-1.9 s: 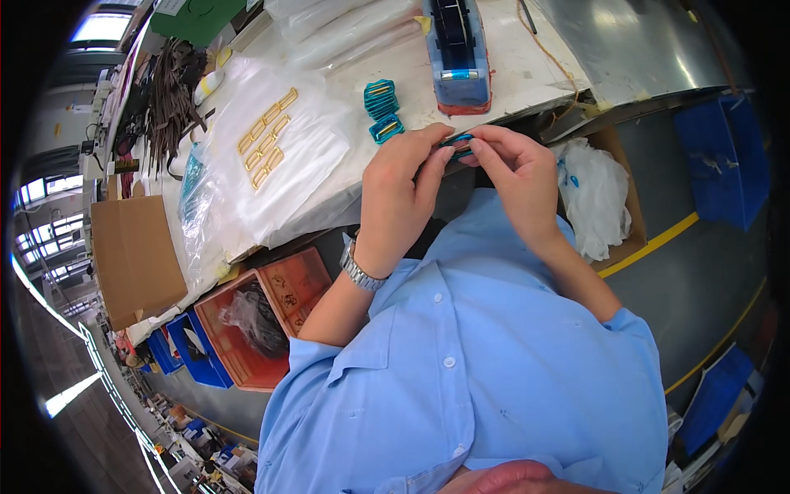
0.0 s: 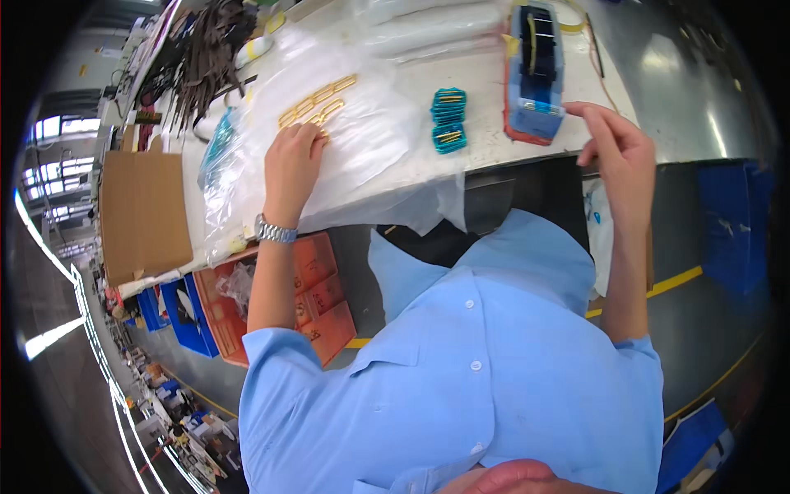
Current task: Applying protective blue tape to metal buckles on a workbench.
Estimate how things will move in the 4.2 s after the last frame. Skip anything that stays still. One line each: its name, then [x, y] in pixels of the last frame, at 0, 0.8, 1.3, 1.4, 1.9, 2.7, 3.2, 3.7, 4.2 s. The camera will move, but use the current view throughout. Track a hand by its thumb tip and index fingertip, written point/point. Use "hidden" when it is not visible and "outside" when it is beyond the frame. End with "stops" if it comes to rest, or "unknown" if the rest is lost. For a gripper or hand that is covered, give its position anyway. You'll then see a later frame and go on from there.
gold metal buckle: hidden [347, 112] [532, 176] [537, 174] [549, 171] [544, 168] [538, 167] stops
blue tape strip: [539, 106] [539, 97] [529, 141] [529, 140] [532, 133] [527, 129] stops
left hand: [318, 137]/[313, 137] [329, 109]/[336, 108] [514, 164]/[512, 171] [519, 162]/[516, 169] [524, 155]/[519, 164] [526, 150]/[521, 162] [520, 154]/[514, 165] [511, 162]/[526, 163] [507, 157]/[522, 164]
right hand: [587, 114]/[571, 108] [547, 92]/[536, 95] [534, 181]/[519, 169] [535, 183]/[518, 168] [535, 188]/[517, 172] [536, 175]/[514, 174] [532, 179]/[512, 176] [542, 184]/[527, 183] [547, 190]/[527, 197]

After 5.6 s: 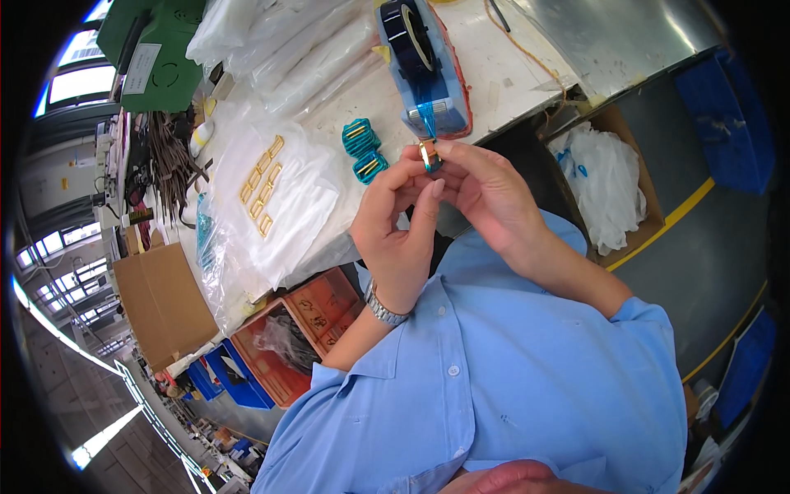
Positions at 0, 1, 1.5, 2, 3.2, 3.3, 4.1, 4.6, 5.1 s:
left hand: [434, 181]/[425, 166] [427, 141]/[424, 161] [426, 146]/[411, 157] [423, 178]/[413, 166] [415, 142]/[411, 137] [412, 140]/[409, 135] [422, 168]/[417, 165] [422, 140]/[416, 154] [418, 135]/[411, 154]
right hand: [452, 142]/[420, 150] [444, 134]/[426, 138] [440, 133]/[425, 139] [443, 154]/[426, 157] [443, 134]/[424, 136] [438, 136]/[421, 137] [451, 153]/[427, 156] [452, 157]/[432, 157] [438, 128]/[423, 133]

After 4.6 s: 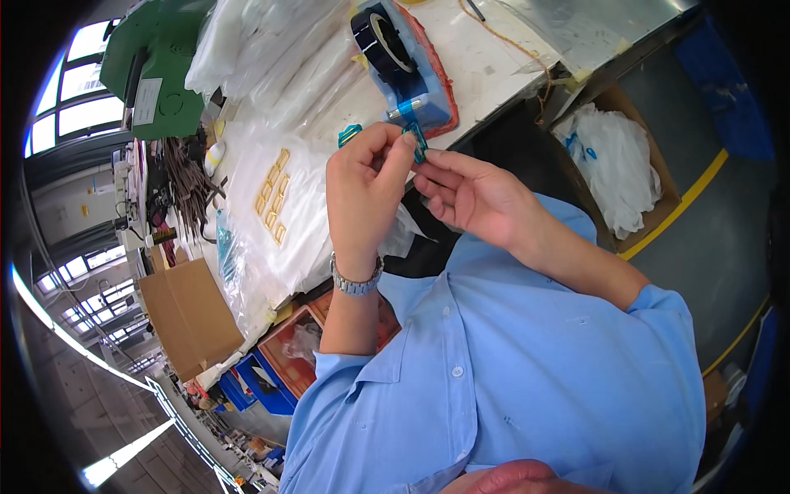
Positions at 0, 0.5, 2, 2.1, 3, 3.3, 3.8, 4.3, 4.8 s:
gold metal buckle: [416, 144] [414, 145] [443, 219] [441, 220] [439, 205] [447, 209] [443, 211] [442, 213] [445, 221]
left hand: [407, 138]/[405, 152] [404, 134]/[400, 153] [425, 209]/[423, 205] [425, 209]/[422, 206] [427, 212]/[422, 208] [444, 222]/[435, 218] [432, 217]/[428, 217] [429, 217]/[426, 220] [436, 217]/[430, 212]
right hand: [441, 151]/[423, 154] [424, 125]/[411, 132] [450, 200]/[450, 213] [449, 202]/[449, 215] [449, 197]/[446, 189] [457, 194]/[453, 188] [454, 197]/[449, 191] [453, 205]/[447, 194] [451, 208]/[447, 209]

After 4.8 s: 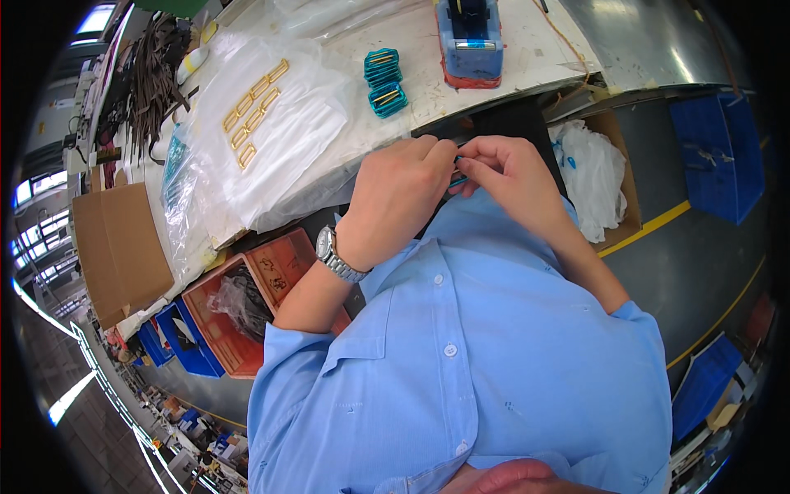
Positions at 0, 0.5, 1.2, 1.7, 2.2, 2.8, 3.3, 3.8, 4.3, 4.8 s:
gold metal buckle: [457, 174] [448, 175] [383, 95] stops
gold metal buckle: [279, 69] [279, 69] [279, 69] [279, 69] [279, 69] [274, 69] [270, 68] [455, 124] [432, 75] [447, 77]
left hand: [448, 168]/[445, 161] [439, 170]/[434, 165] [383, 111]/[378, 81] [317, 94]/[308, 91] [271, 76]/[267, 74] [285, 70]/[280, 68] [273, 73]/[271, 62] [440, 125]/[438, 124] [423, 82]/[426, 100] [442, 78]/[444, 97]
right hand: [463, 165]/[455, 165] [458, 167]/[450, 165] [527, 139]/[472, 90] [663, 400]/[637, 353] [662, 415]/[631, 397] [627, 483]/[575, 487] [536, 196]/[542, 212] [460, 139]/[452, 151] [517, 33]/[508, 44] [472, 31]/[465, 37]

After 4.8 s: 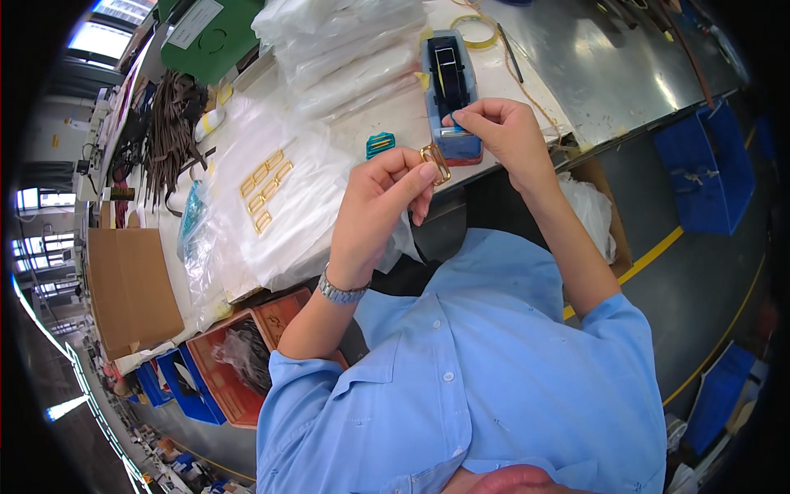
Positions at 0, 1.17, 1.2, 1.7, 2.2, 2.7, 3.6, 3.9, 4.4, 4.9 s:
gold metal buckle: [434, 164] [472, 178] [473, 177] [468, 177] [465, 178] [473, 194] [459, 178] [454, 177] [460, 180] [465, 173]
blue tape strip: [454, 123] [466, 149] [466, 148] [463, 145] [460, 142] [467, 149] [459, 144] [458, 143] [460, 144] [467, 143]
left hand: [431, 164]/[433, 179] [451, 175]/[450, 190] [451, 176]/[450, 190] [450, 170]/[447, 187] [442, 171]/[461, 173] [451, 192]/[465, 198] [445, 189]/[457, 188] [439, 185]/[453, 189] [442, 186]/[459, 190] [446, 200]/[441, 192]
right hand: [456, 113]/[451, 118] [469, 193]/[453, 190] [469, 192]/[453, 191] [469, 189]/[447, 195] [475, 189]/[458, 200] [484, 204]/[464, 214] [469, 174]/[446, 177] [465, 173]/[442, 174] [468, 174]/[446, 173] [475, 178]/[447, 173]

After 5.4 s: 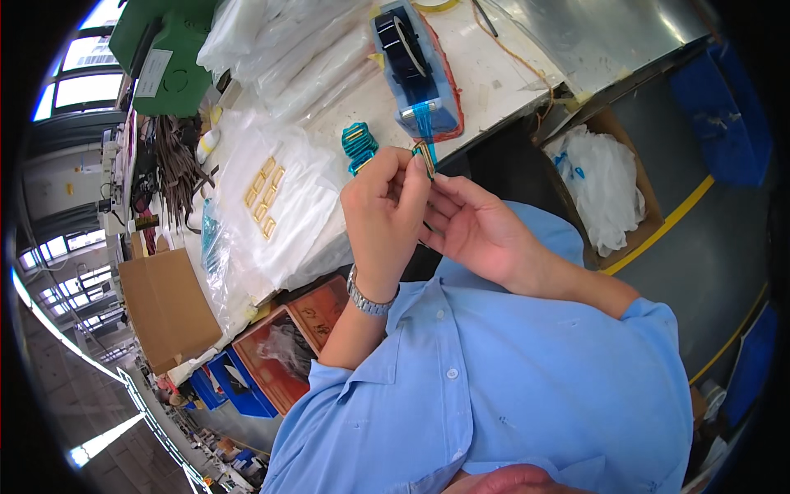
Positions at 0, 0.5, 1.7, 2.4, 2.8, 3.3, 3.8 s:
gold metal buckle: [423, 159] [424, 157] [426, 151] [422, 151] [425, 143] [423, 140] [456, 186]
blue tape strip: [425, 125] [423, 121] [422, 118] [423, 120] [422, 117] [423, 113] [416, 107]
left hand: [420, 160]/[416, 171] [414, 150]/[408, 169] [417, 146]/[409, 145] [415, 154]/[413, 145] [411, 135]/[409, 131] [413, 130]/[410, 131] [432, 191]/[436, 175]
right hand: [446, 176]/[427, 176] [446, 150]/[423, 150] [436, 138]/[421, 147] [441, 147]/[424, 149] [447, 140]/[429, 141] [435, 132]/[419, 139] [468, 177]/[455, 179]

